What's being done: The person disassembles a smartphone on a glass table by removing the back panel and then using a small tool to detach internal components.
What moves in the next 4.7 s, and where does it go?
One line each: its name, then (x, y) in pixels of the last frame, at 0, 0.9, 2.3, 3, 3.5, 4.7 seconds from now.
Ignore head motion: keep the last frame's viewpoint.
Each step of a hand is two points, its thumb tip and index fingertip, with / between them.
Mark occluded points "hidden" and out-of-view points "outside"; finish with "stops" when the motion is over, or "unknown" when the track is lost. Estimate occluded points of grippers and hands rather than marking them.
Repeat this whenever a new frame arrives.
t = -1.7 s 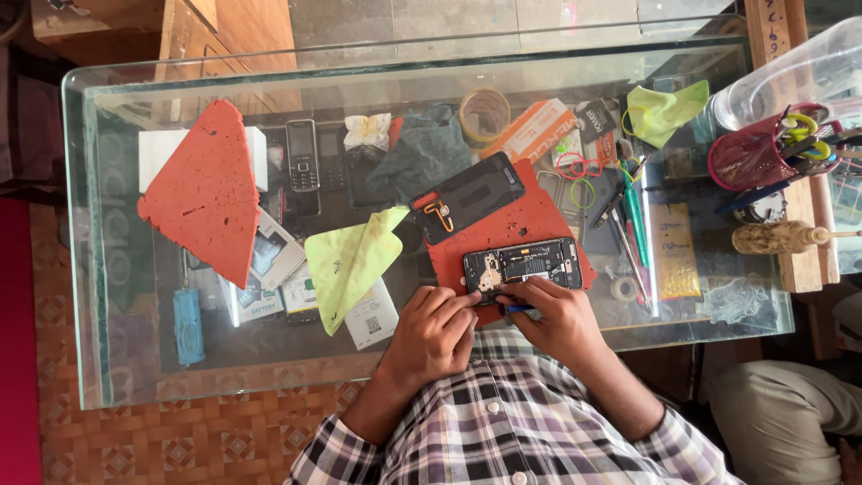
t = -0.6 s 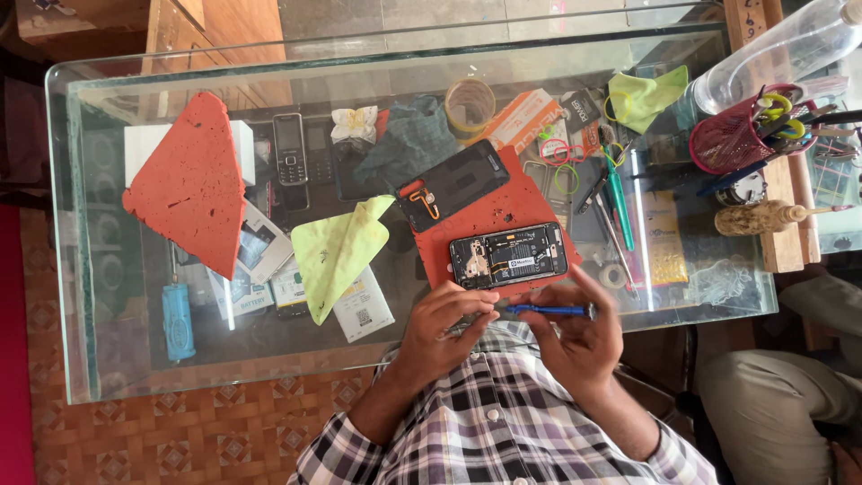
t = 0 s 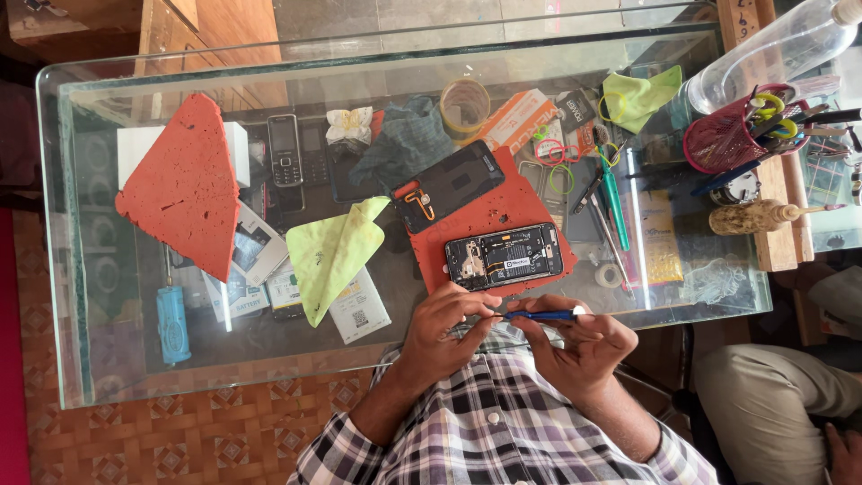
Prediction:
blue precision screwdriver: (541, 315) (506, 278) (499, 277) (493, 281) (503, 282) (600, 261)
left hand: (498, 321)/(489, 312) (474, 297)/(481, 278) (474, 288)/(479, 251) (475, 286)/(478, 248) (476, 260)/(473, 241) (482, 275)/(461, 252)
right hand: (524, 321)/(575, 318) (510, 286)/(530, 274) (487, 282)/(511, 274) (496, 285)/(510, 273) (497, 288)/(509, 273) (579, 268)/(662, 256)

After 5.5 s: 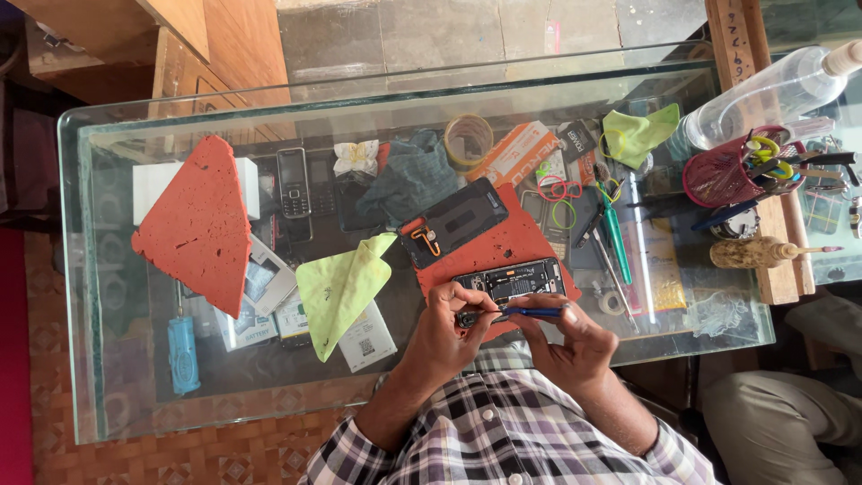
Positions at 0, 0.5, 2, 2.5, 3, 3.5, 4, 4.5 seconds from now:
blue precision screwdriver: (531, 311) (500, 296) (491, 273) (495, 278) (491, 278) (494, 276) (497, 274) (485, 276)
left hand: (494, 313)/(466, 292) (481, 296)/(455, 277) (462, 273)/(458, 257) (476, 276)/(460, 261) (478, 277)/(461, 264) (479, 281)/(464, 269) (483, 290)/(467, 275) (482, 287)/(468, 274)
right hand: (520, 320)/(567, 307) (500, 305)/(512, 292) (489, 281)/(513, 262) (487, 280)/(512, 263) (485, 282)/(509, 262) (488, 278)/(511, 263) (491, 275)/(510, 262) (486, 283)/(503, 268)

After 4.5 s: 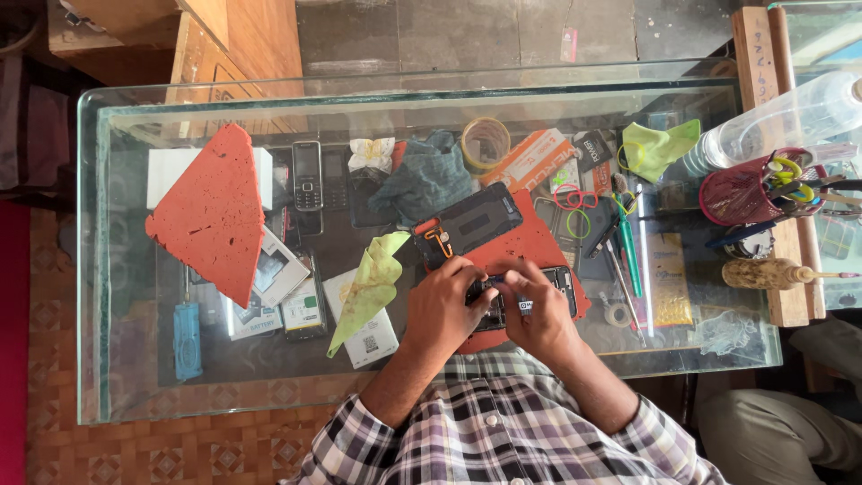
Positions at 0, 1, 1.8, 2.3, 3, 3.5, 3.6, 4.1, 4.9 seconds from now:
blue precision screwdriver: (500, 280) (510, 279) (622, 256) (669, 292) (710, 310) (670, 303) (658, 301) (572, 328) (544, 324)
left hand: (493, 290)/(480, 277) (464, 286)/(467, 265) (475, 303)/(479, 288) (501, 296)/(487, 280) (529, 267)/(518, 265) (517, 261)/(506, 263) (503, 266)/(493, 266) (496, 323)/(469, 298) (499, 316)/(472, 292)
right hand: (499, 287)/(520, 273) (505, 287)/(531, 270) (605, 261)/(666, 258) (652, 293)/(716, 293) (696, 316)/(763, 305) (654, 309)/(721, 305) (640, 309)/(706, 300) (560, 340)/(624, 332) (532, 330)/(578, 331)

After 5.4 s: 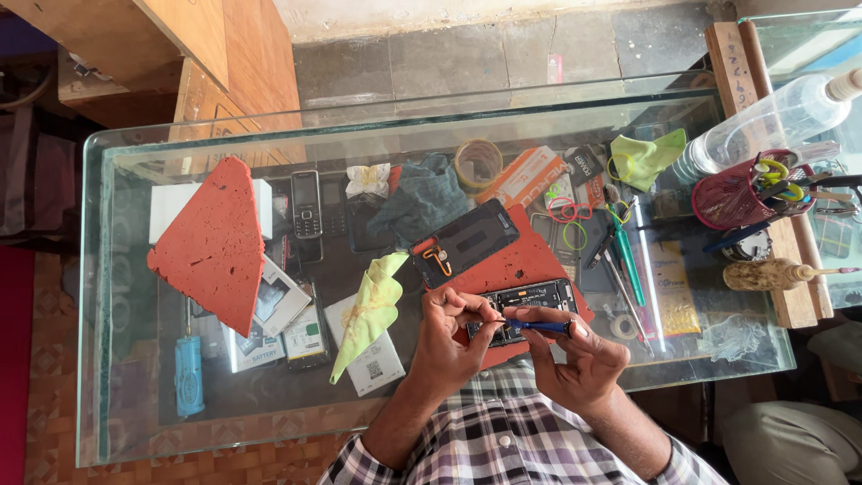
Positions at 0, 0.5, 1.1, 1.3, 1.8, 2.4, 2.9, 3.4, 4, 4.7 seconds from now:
blue precision screwdriver: (539, 325) (511, 325) (513, 325) (517, 322) (512, 308) (526, 301) (508, 314) (495, 316) (489, 316) (485, 321)
left hand: (496, 320)/(464, 297) (494, 320)/(468, 298) (496, 326)/(472, 303) (498, 326)/(474, 305) (492, 318)/(467, 299) (484, 319)/(473, 287) (464, 331)/(462, 298) (460, 335)/(454, 302) (471, 309)/(450, 278) (479, 303)/(449, 272)
right hand: (530, 334)/(573, 325) (503, 336)/(529, 324) (510, 337)/(534, 319) (513, 333)/(538, 312) (507, 323)/(533, 298) (524, 312)/(546, 289) (510, 324)/(528, 305) (499, 325)/(509, 303) (482, 322)/(500, 299) (492, 328)/(498, 310)

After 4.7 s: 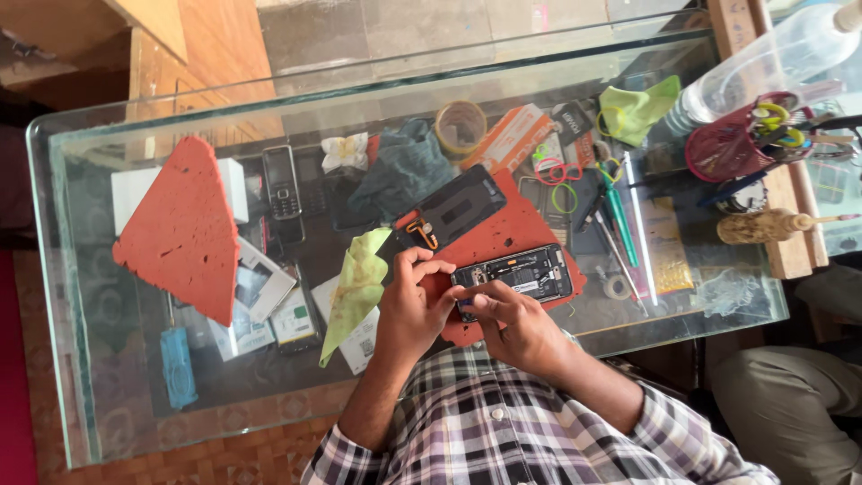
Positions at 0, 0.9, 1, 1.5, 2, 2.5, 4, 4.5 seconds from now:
blue precision screwdriver: (466, 303) (632, 266) (626, 268) (545, 302) (542, 306) (509, 284) (506, 280) (501, 282)
left hand: (461, 285)/(428, 255) (504, 224)/(499, 226) (503, 227)/(497, 226) (488, 310)/(462, 293) (491, 315)/(460, 299) (492, 296)/(468, 271) (462, 293)/(479, 263) (467, 292)/(488, 261)
right hand: (475, 310)/(478, 292) (617, 271)/(679, 259) (609, 276)/(671, 258) (534, 315)/(589, 294) (533, 319)/(585, 302) (513, 293)/(531, 279) (506, 296)/(520, 278) (501, 298)/(518, 277)

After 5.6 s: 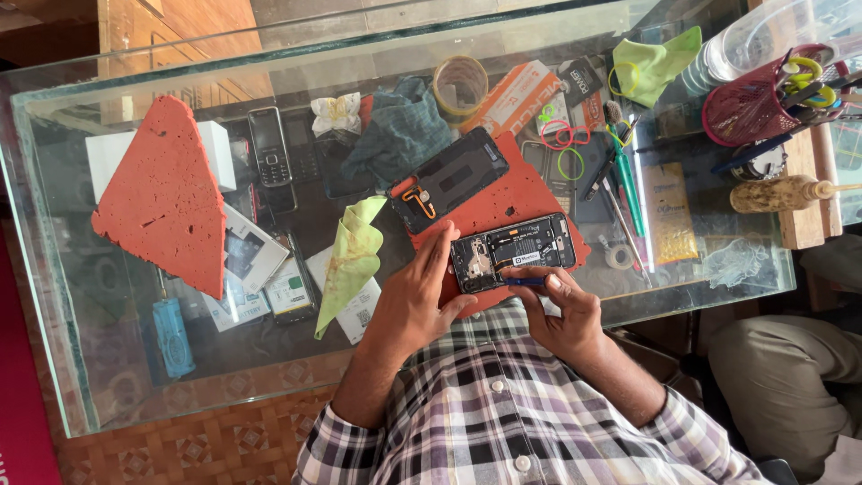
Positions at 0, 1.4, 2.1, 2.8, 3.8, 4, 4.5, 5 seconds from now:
blue precision screwdriver: (525, 282) (503, 294) (478, 281) hidden (608, 262) (625, 258) (766, 255) (811, 219)
black phone back panel: (448, 179) (448, 179) (448, 179) (448, 179) (448, 179) (452, 177) (436, 166) (436, 167)
tan glue bottle with nozzle: (778, 194) (778, 194) (778, 194) (778, 194) (778, 194) (778, 194) (778, 194) (801, 200)
left hand: (477, 302)/(445, 224) (475, 310)/(439, 226) (475, 310)/(438, 227) (469, 300)/(440, 218) (452, 223)/(417, 162) (447, 219)/(417, 162) (433, 208)/(406, 162) (428, 205)/(404, 164)
right hand: (521, 288)/(550, 274) (499, 302)/(530, 281) (479, 293)/(497, 273) (457, 290)/(476, 268) (576, 275)/(600, 231) (598, 259)/(621, 227) (748, 219)/(760, 227) (775, 201)/(827, 207)

